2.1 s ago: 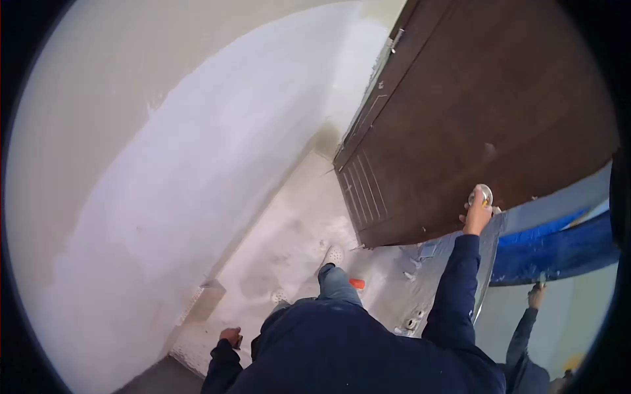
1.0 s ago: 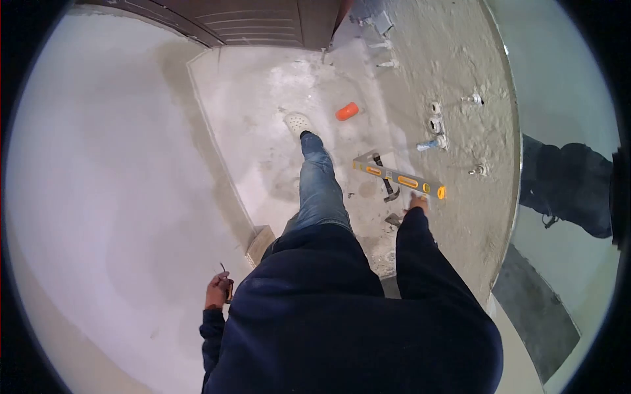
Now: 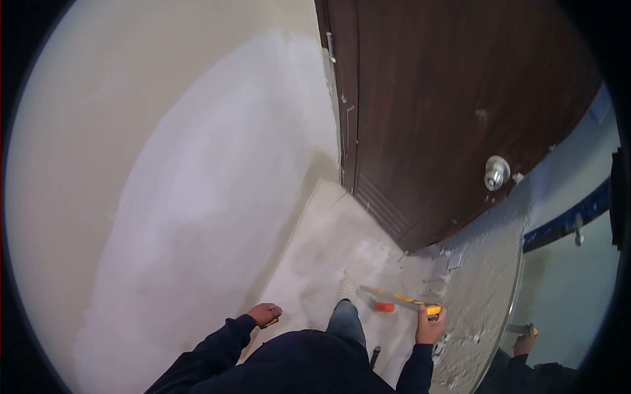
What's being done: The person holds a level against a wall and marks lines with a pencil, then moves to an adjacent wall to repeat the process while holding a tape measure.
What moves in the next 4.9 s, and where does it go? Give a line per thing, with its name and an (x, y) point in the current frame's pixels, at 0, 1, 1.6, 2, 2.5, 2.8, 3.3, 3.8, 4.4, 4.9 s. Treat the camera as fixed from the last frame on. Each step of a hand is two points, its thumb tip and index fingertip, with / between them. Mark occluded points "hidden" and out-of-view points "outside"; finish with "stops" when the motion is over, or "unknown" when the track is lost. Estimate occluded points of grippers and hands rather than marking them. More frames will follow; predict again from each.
gray and yellow spirit level: (401, 300) (332, 164) (318, 121) (341, 92) (359, 77) (356, 79) (354, 77) (357, 75) (359, 81) (358, 80)
black and orange tape measure: (272, 320) (292, 189) (286, 139) (308, 103) (327, 80) (324, 80) (326, 73) (325, 74) stops
left hand: (281, 313)/(280, 313) (286, 179)/(301, 166) (288, 124)/(305, 125) (308, 82)/(322, 93) (326, 59)/(338, 70) (325, 60)/(334, 71) (323, 55)/(332, 64) (318, 57)/(323, 66) stops
right hand: (425, 307)/(439, 304) (446, 110)/(435, 120) (447, 106)/(438, 118) (452, 108)/(445, 120) (456, 109)/(447, 125) (442, 105)/(436, 122) (435, 108)/(434, 123) (434, 104)/(437, 118) (445, 116)/(445, 130) (444, 113)/(443, 126)

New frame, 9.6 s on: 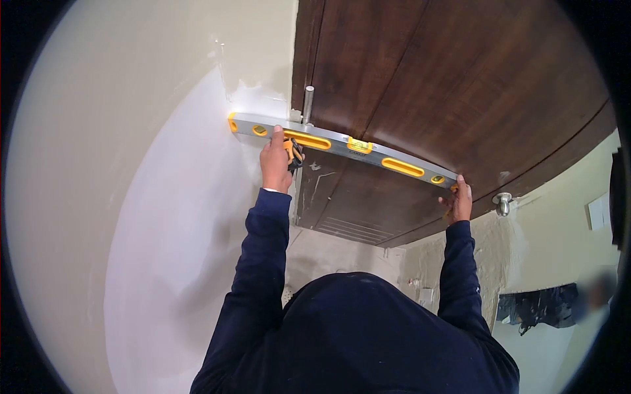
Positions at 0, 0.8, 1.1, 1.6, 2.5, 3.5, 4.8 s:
yellow pencil: hidden hidden hidden hidden (354, 151) (287, 130) (233, 127)
right hand: (462, 176)/(456, 182) (463, 175)/(456, 182) (463, 179)/(456, 185) (461, 176)/(455, 182) (344, 147)/(343, 142) (297, 145)/(298, 135) (241, 136)/(242, 127)

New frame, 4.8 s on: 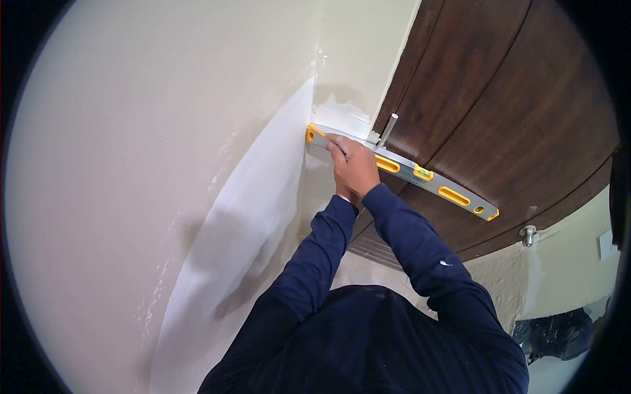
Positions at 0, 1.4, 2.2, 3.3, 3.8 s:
gray and yellow spirit level: (420, 177) (297, 292) (262, 250) stops
black and orange tape measure: hidden (270, 357) (257, 335) stops
yellow pencil: (323, 136) (385, 234) (327, 183) stops
left hand: (358, 150)/(361, 151) (238, 361)/(245, 345) (223, 346)/(227, 325) (222, 341)/(223, 320) (223, 341)/(224, 319)
right hand: (331, 146)/(331, 138) (373, 191)/(358, 199) (317, 131)/(306, 145) stops

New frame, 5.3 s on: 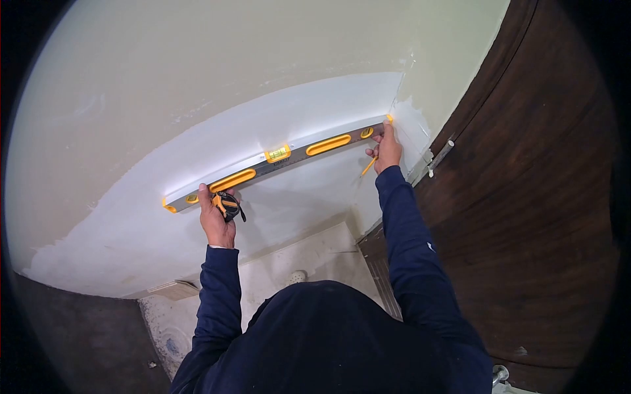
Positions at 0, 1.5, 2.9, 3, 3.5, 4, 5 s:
yellow pencil: (370, 165) (369, 164) (348, 234) (341, 262) (345, 245) (319, 162) (371, 129)
right hand: (387, 121)/(377, 130) (387, 120)/(378, 127) (348, 198)/(348, 204) (336, 228)/(333, 233) (349, 230)/(340, 244) (336, 167)/(329, 166) (382, 134)/(381, 134)

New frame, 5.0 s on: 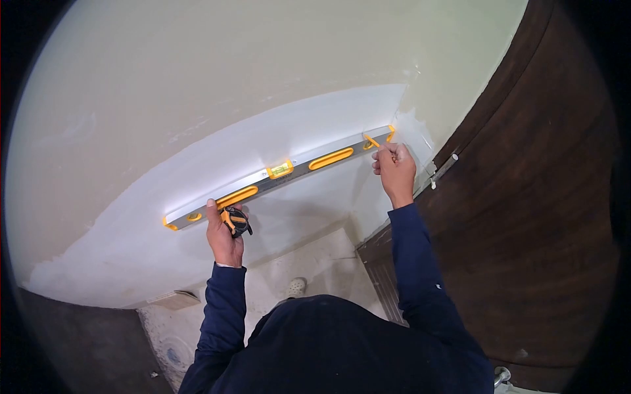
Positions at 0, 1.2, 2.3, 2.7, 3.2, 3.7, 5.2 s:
gray and yellow spirit level: (281, 173) (270, 177) (244, 216) (158, 257) (115, 265) (116, 264) (120, 262)
black and orange tape measure: (235, 222) hidden (207, 254) (138, 287) (108, 286) (110, 285) (117, 287)
yellow pencil: (375, 143) (184, 213) (365, 230) (262, 264) (198, 265) stops
left hand: (210, 201)/(225, 199) (220, 206)/(222, 211) (181, 241)/(193, 238) (118, 279)/(128, 274) (93, 275)/(100, 271) (92, 274)/(101, 270) (99, 272)/(112, 269)
right hand: (386, 148)/(385, 147) (195, 224)/(201, 221) (377, 206)/(365, 211) (252, 222)/(253, 219) (183, 232)/(194, 227) (180, 226)/(192, 221) (183, 228)/(198, 224)

